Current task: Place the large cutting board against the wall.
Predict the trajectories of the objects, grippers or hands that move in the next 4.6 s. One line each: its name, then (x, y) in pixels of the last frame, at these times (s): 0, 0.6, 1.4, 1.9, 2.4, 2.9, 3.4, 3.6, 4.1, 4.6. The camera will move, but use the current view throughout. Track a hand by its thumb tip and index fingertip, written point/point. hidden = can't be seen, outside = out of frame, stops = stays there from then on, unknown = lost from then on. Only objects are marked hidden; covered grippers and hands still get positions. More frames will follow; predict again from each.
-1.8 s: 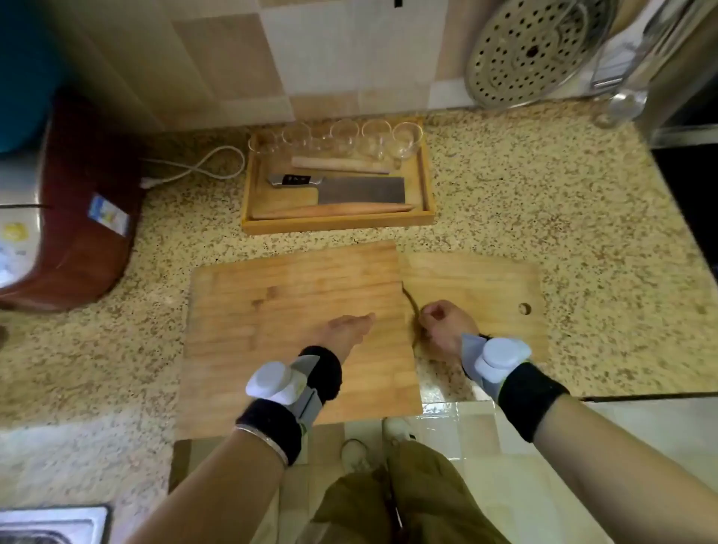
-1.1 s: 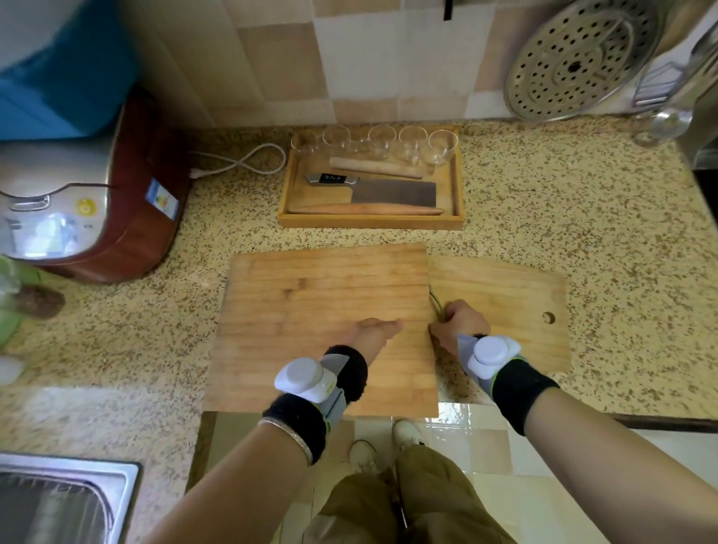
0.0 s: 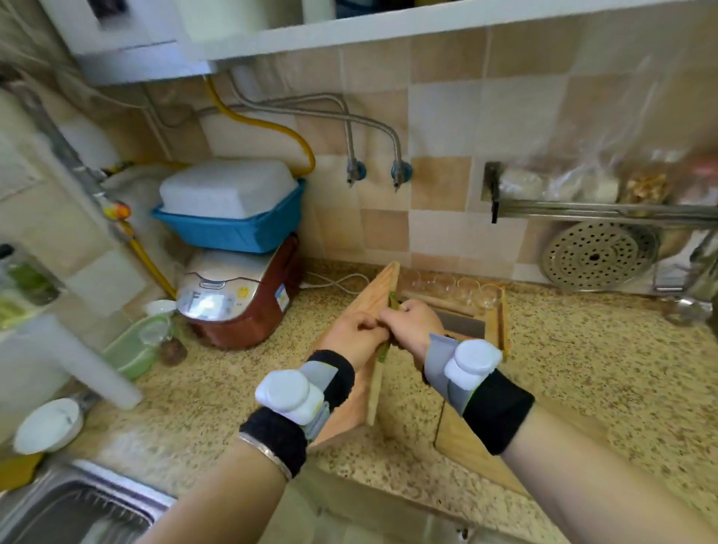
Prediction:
large wooden cutting board with metal handle: (359, 357) (273, 361) (274, 353) (275, 340) (274, 340) (276, 345) (272, 423) (244, 462) outside outside
left hand: (386, 335)/(384, 339) (262, 336)/(248, 324) (212, 324)/(202, 309) (205, 311)/(183, 297) (211, 311)/(166, 322) (212, 339)/(187, 343) (168, 380)/(141, 396) (123, 435)/(89, 459) outside unknown
right hand: (376, 314)/(392, 323) (251, 268)/(258, 297) (231, 264)/(230, 278) (242, 265)/(243, 277) (315, 289)/(354, 277) (328, 281)/(334, 290) (295, 305)/(305, 314) (263, 335)/(277, 341) (88, 486)/(131, 465) outside

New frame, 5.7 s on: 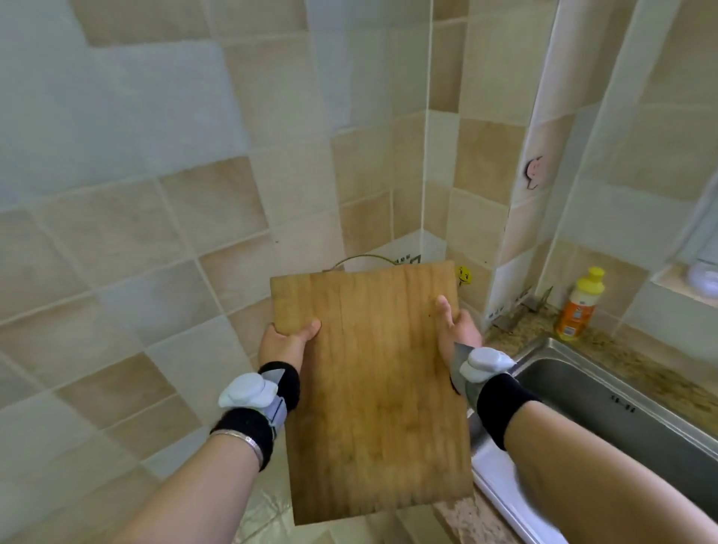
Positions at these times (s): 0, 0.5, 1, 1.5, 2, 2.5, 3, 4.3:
large wooden cutting board with metal handle: (374, 387) (368, 325) (365, 239) (361, 186) (366, 184) (376, 202) (378, 209) (372, 205)
left hand: (320, 319)/(298, 321) (307, 268)/(282, 272) (312, 184)/(283, 188) (313, 139)/(279, 145) (327, 160)/(299, 160) (344, 185)/(316, 189) (349, 190)/(312, 196) (334, 216)/(317, 225)
right hand: (443, 294)/(447, 314) (434, 236)/(430, 256) (444, 157)/(438, 179) (439, 105)/(437, 118) (433, 121)/(433, 127) (436, 142)/(439, 147) (435, 151)/(435, 160) (391, 179)/(409, 174)

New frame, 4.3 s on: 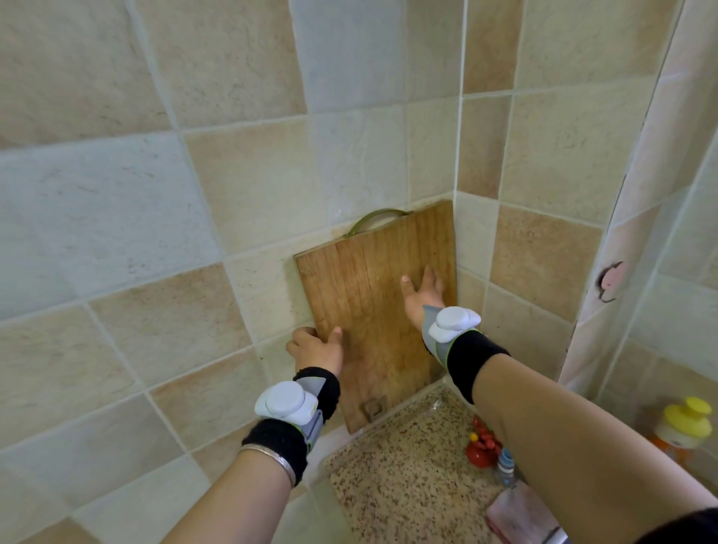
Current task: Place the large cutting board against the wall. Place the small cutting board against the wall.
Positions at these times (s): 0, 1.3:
left hand: (334, 326)/(313, 333) (424, 486)/(409, 498)
right hand: (408, 275)/(431, 265) (579, 528)/(570, 537)

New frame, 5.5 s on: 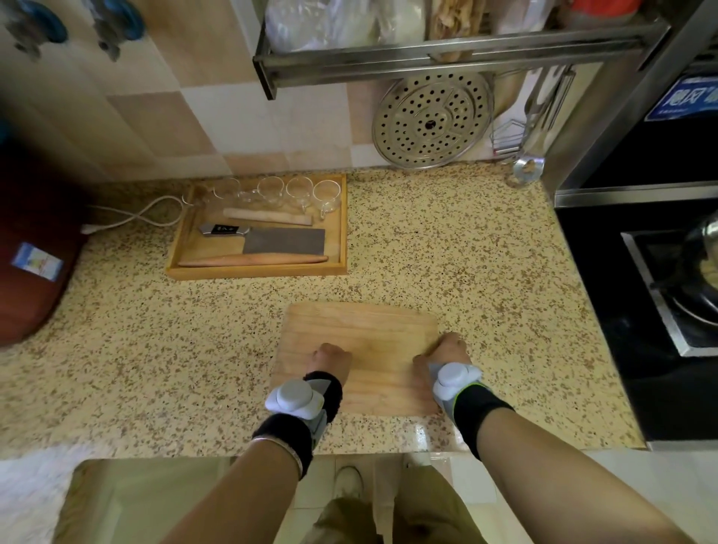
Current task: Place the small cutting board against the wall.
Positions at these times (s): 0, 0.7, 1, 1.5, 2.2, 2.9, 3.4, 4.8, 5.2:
small wooden cutting board with hole: (361, 357) (342, 327) (286, 321) (225, 331) (219, 338) (132, 396) outside outside hidden
left hand: (347, 355)/(349, 365) (327, 323)/(327, 320) (257, 322)/(260, 320) (202, 332)/(193, 314) (172, 335)/(164, 322) (1, 407)/(2, 403) outside unknown
right hand: (421, 361)/(441, 347) (377, 304)/(395, 284) (278, 283)/(311, 254) (167, 262)/(224, 264) (187, 291)/(170, 274) (46, 362)/(43, 333) outside unknown

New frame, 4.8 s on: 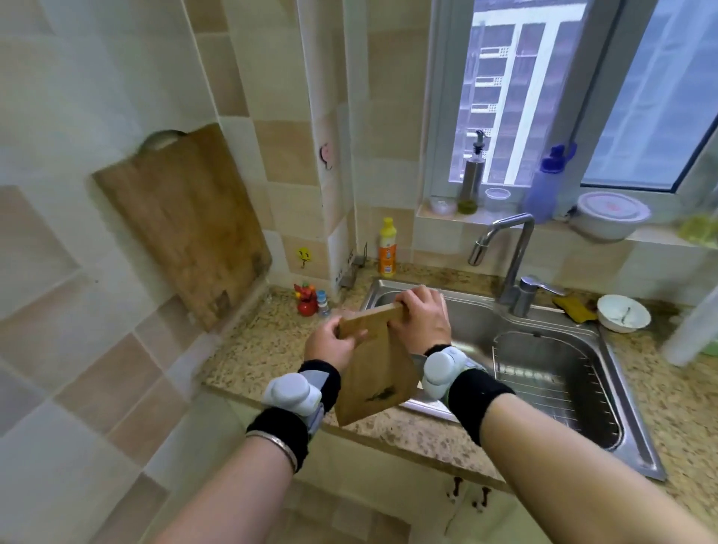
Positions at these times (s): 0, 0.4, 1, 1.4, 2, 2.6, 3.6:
small wooden cutting board with hole: (377, 365) (359, 329) (359, 274) (347, 252) (344, 215) (346, 214) (353, 211)
left hand: (366, 329)/(358, 321) (352, 295)/(341, 292) (355, 239)/(348, 242) (346, 217)/(337, 224) (342, 194)/(332, 209) (344, 199)/(340, 210) (350, 208)/(347, 216)
right hand: (393, 319)/(395, 307) (369, 282)/(365, 270) (366, 230)/(358, 209) (359, 209)/(355, 188) (355, 177)/(357, 161) (352, 189)/(358, 171) (358, 197)/(361, 185)

